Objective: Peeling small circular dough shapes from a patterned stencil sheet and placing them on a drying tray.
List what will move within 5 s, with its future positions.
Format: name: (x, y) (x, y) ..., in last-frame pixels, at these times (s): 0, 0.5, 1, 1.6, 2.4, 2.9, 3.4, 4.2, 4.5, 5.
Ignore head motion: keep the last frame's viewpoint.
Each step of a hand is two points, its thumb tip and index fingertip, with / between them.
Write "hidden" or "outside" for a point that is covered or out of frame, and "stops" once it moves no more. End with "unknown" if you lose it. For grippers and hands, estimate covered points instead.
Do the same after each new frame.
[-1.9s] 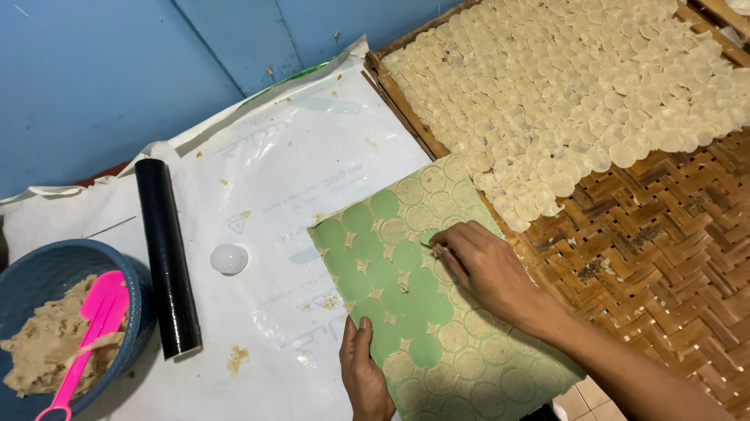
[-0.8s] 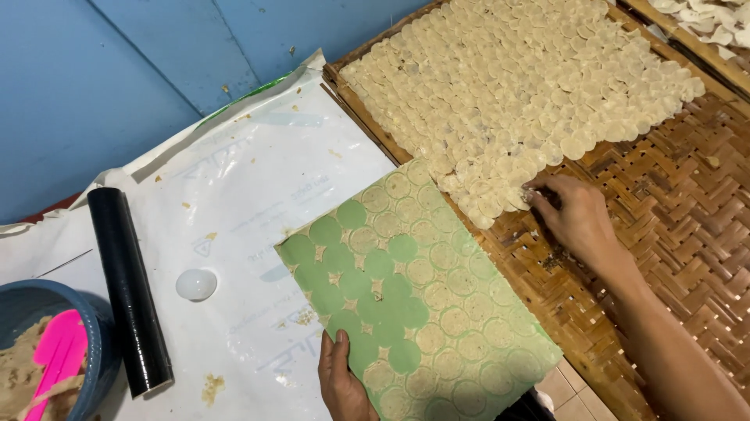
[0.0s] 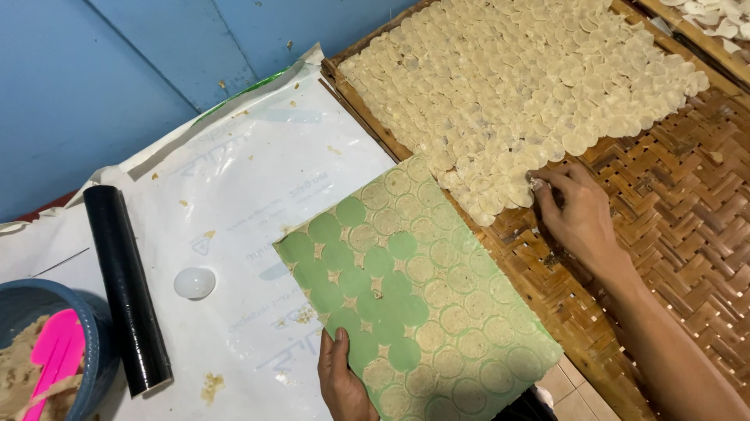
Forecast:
small dough-crusted picking tool: (536, 184) (443, 247) (439, 260) (434, 277) (541, 183) (540, 186) (409, 235) (388, 226) stops
small round dough piece: (420, 269) (420, 269) (417, 271) (428, 280) (530, 190) stops
right hand: (541, 188)/(534, 177) (449, 247)/(432, 236) (420, 275)/(420, 264) (438, 279)/(431, 270) (548, 190)/(548, 173) (546, 189)/(544, 164) (408, 235)/(398, 214) (388, 226)/(386, 214) (390, 229)/(389, 218) (384, 227)/(382, 220)

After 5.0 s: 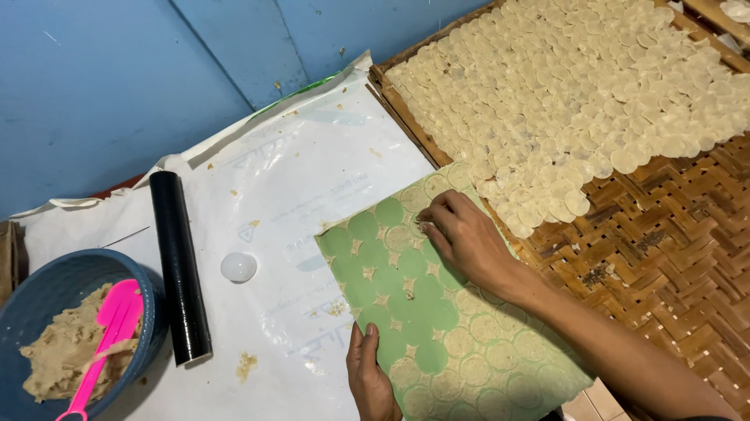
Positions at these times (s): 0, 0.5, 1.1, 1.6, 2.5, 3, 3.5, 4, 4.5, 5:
green stencil sheet: (449, 302) (451, 302) (447, 301) (447, 303) (448, 305) (449, 302) (448, 304) (444, 295) (489, 267) (499, 248)
small dough-crusted picking tool: (423, 225) (453, 242) (594, 200) (599, 188) (478, 222) (400, 245) (419, 251) (609, 207) (615, 191) (627, 176)
small round dough piece: (420, 226) (442, 242) (582, 202) (589, 200) (585, 191) (585, 191) (585, 191) hidden hidden hidden
small round dough piece: (398, 237) (398, 237) (398, 237) (398, 237) (398, 237) (397, 241) (407, 256) (583, 210) (590, 194) (604, 179)
left hand: (373, 331)/(381, 306) (373, 331)/(383, 307) (371, 331)/(376, 311) (371, 332)/(376, 310) (373, 334)/(381, 307) (375, 334)/(381, 307) (373, 333)/(378, 307) (365, 320)/(370, 292) (412, 242)/(422, 227) (424, 225)/(435, 213)
right hand: (425, 228)/(423, 221) (458, 247)/(449, 236) (599, 206)/(598, 191) (605, 192)/(605, 184) (411, 243)/(393, 218) (402, 249)/(401, 235) (424, 255)/(416, 245) (610, 216)/(615, 191) (618, 198)/(619, 188) (631, 183)/(634, 160)

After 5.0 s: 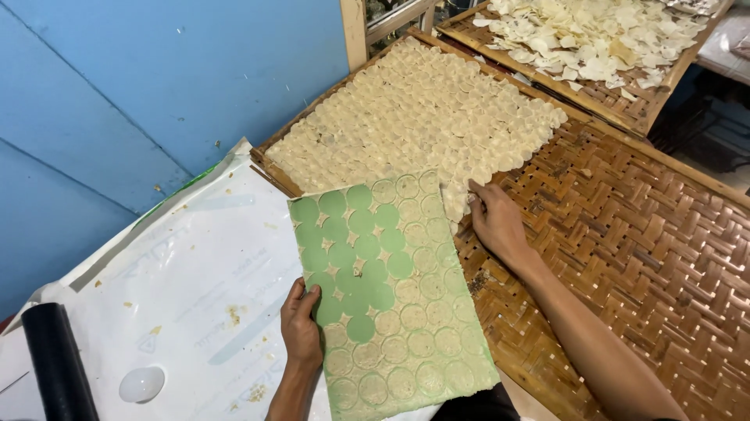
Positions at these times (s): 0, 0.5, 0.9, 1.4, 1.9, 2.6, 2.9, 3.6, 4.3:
green stencil sheet: (390, 290) (392, 300) (391, 318) (394, 311) (394, 310) (392, 304) (390, 302) (389, 293) (416, 277)
small dough-crusted picking tool: (472, 198) (426, 235) (387, 221) (383, 206) (381, 211) (437, 206) (476, 219) (468, 187) (499, 193)
small round dough piece: (384, 191) (384, 191) (384, 191) (380, 203) (377, 212) (432, 214) (471, 224) (460, 202) hidden
left hand: (317, 291)/(325, 276) (308, 290)/(318, 277) (302, 298)/(315, 279) (330, 295)/(318, 274) (334, 299)/(317, 277) (334, 297)/(317, 273) (332, 297)/(317, 275) (339, 293)/(312, 270) (333, 239)/(346, 243)
right hand: (476, 203)/(473, 184) (426, 239)/(421, 223) (386, 221)/(379, 200) (384, 208)/(385, 201) (382, 214)/(382, 203) (442, 210)/(438, 200) (477, 224)/(475, 213) (471, 190)/(469, 182) (501, 196)/(499, 181)

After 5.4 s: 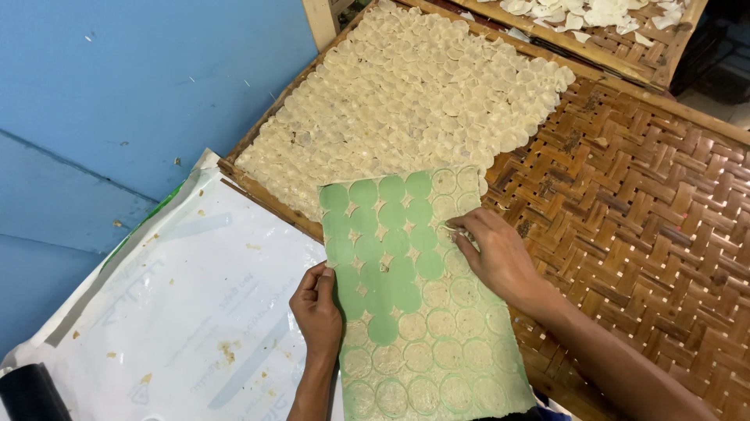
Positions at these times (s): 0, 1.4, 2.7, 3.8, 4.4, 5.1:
small dough-crusted picking tool: (455, 233) (492, 170) (444, 208) (496, 164) (490, 176) (444, 184)
small round dough piece: (446, 230) (487, 175) (487, 178) hidden hidden hidden
small round dough piece: (444, 207) (444, 207) (438, 208) (490, 174) (483, 180) hidden
right hand: (458, 239)/(454, 226) (497, 172)/(494, 160) (449, 213)/(449, 202) (499, 168)/(500, 161) (493, 179)/(491, 161) (450, 189)/(452, 175)

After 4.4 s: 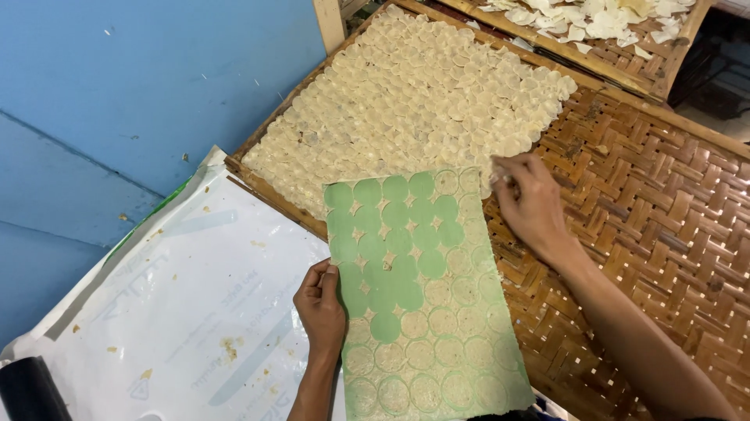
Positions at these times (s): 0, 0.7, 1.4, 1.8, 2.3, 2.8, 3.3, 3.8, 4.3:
small dough-crusted picking tool: (495, 178) (450, 185) (452, 195) (519, 161) (520, 153) (507, 170) (492, 187) (477, 205) (507, 196)
small round dough piece: (446, 181) (444, 183) (446, 190) (510, 166) stops
small round dough piece: hidden hidden hidden hidden (470, 204) (470, 204) (470, 204) (470, 204) (491, 205)
right hand: (498, 180)/(496, 163) (455, 189)/(458, 176) (457, 197)/(455, 189) (524, 166)/(521, 159) (521, 159)/(522, 151) (510, 168)/(510, 156) (484, 212)/(475, 198) (481, 209)/(484, 194) (514, 198)/(510, 184)

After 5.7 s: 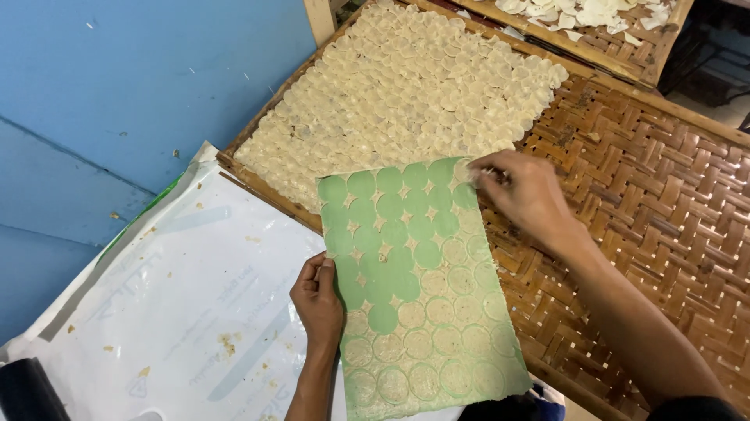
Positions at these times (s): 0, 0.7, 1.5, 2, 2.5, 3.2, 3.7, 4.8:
small dough-crusted picking tool: (473, 175) (513, 174) (475, 200) (477, 223) (480, 224) (471, 226) (475, 223) (522, 146)
small round dough piece: hidden (469, 223) (469, 223) (469, 223) (472, 224) (467, 225) (470, 225) (514, 156)
right hand: (481, 177)/(476, 167) (523, 181)/(517, 167) (485, 205)/(478, 194) (479, 226)/(476, 217) (484, 229)/(480, 201) (476, 228)/(473, 216) (479, 226)/(478, 216) (527, 153)/(526, 147)

